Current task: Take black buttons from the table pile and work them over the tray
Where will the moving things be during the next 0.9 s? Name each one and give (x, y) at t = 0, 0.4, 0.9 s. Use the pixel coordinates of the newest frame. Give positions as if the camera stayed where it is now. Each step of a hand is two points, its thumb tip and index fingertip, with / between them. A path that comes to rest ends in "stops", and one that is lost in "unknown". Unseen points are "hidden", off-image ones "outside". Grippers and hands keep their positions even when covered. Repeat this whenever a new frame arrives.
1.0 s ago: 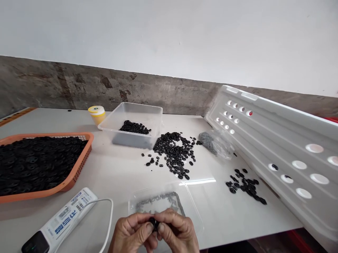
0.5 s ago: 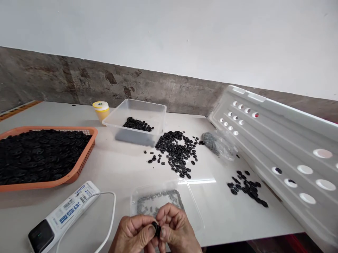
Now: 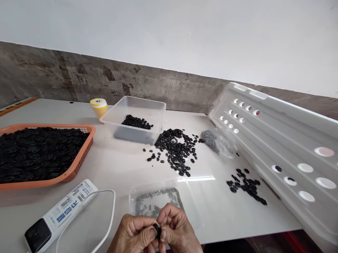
small black button: (157, 231) (157, 227) (156, 222)
left hand: (161, 224)/(166, 251) (161, 221)/(165, 247) (159, 218)/(162, 242)
right hand: (163, 233)/(159, 223) (162, 229)/(160, 220) (156, 224)/(158, 218)

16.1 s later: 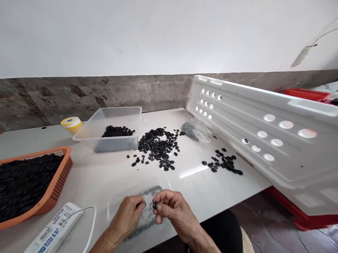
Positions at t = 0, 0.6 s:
small black button: (155, 206) (146, 205)
left hand: (145, 201)/(146, 214) (142, 204)/(146, 207)
right hand: (155, 203)/(154, 202) (147, 206)/(145, 204)

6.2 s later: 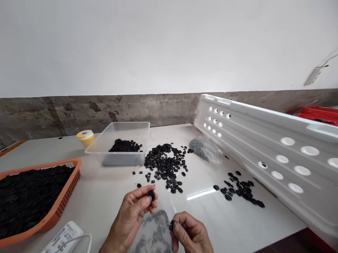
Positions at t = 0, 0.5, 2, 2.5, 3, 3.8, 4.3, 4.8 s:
small black button: (172, 226) (155, 237) (143, 236) (138, 251) outside stops
black oval button: (152, 195) (142, 237) (132, 240) (128, 252) outside outside stops
left hand: (153, 193)/(156, 186) (142, 239)/(145, 224) (133, 247)/(135, 230) outside/(131, 237) unknown
right hand: (173, 219)/(171, 230) (157, 231)/(152, 240) (145, 230)/(144, 241) (137, 244)/outside (136, 246)/outside (131, 250)/outside stops

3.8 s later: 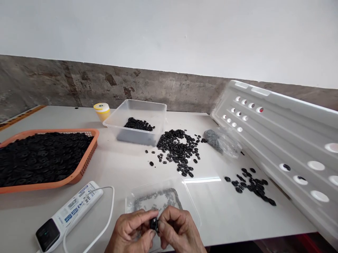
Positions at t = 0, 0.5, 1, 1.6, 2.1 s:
left hand: (153, 234)/(160, 215) (153, 232)/(160, 215) (154, 231)/(162, 212) (155, 228)/(162, 210) (154, 224)/(160, 211)

